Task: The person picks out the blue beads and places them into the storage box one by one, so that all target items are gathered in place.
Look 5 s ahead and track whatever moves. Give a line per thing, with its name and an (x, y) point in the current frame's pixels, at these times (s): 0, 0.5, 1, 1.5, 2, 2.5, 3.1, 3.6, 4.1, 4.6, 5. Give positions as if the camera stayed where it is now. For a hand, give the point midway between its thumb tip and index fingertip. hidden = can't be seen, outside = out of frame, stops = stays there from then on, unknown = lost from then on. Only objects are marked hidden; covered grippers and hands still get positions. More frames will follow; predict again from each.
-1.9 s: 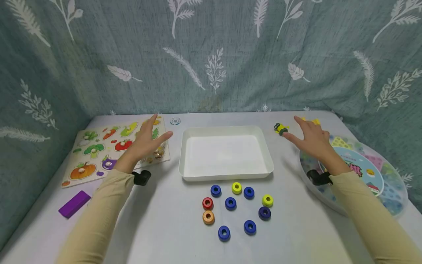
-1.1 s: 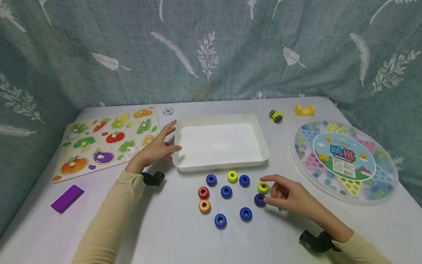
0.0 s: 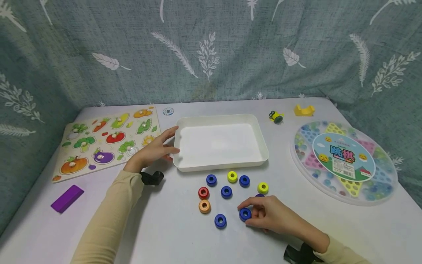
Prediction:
blue ring bead: (245, 214) (241, 177) (212, 123) (205, 130) stops
blue ring bead: (220, 221) (220, 221) (220, 221) (220, 221) (220, 221) (220, 221) (220, 221) (220, 223) (219, 195) (220, 124) (221, 124)
right hand: (235, 216) (232, 178) (203, 125) (197, 131) (198, 129) (210, 156) (216, 218) (212, 224) (213, 195) (213, 125) (213, 123)

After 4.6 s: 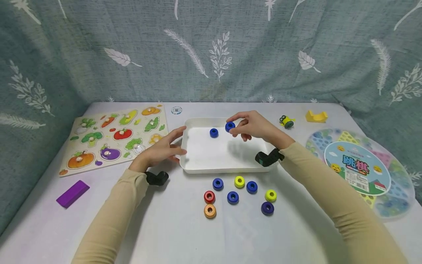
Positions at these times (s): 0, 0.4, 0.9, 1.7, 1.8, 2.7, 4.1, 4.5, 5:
blue ring bead: (233, 197) (233, 197) (233, 197) (233, 197) (233, 197) (233, 198) (247, 128) (244, 132) (243, 131)
right hand: (223, 127) (222, 125) (221, 130) (230, 140) (230, 155) (226, 201) (240, 128) (238, 132) (239, 128)

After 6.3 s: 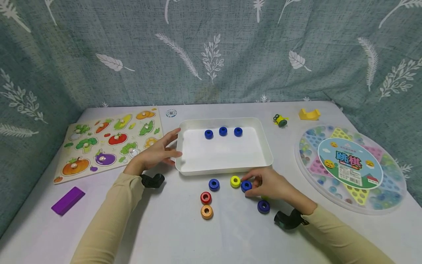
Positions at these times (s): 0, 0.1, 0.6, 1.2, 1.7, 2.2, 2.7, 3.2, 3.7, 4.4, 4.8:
blue ring bead: (247, 186) (247, 186) (240, 162) (206, 129) (201, 141) stops
blue ring bead: (214, 185) (214, 185) (214, 185) (214, 185) (214, 185) (214, 185) (214, 185) (214, 184) (216, 188) (217, 191) (217, 167)
right hand: (238, 187) (238, 187) (231, 163) (198, 131) (194, 143) (194, 141) (205, 162) (206, 186) (206, 190) (208, 193) (209, 168)

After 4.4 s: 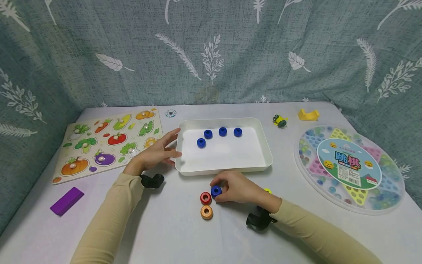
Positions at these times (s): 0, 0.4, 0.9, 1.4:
blue ring bead: (216, 191) (217, 167) (227, 133) (229, 143)
right hand: (208, 193) (209, 168) (218, 134) (221, 144)

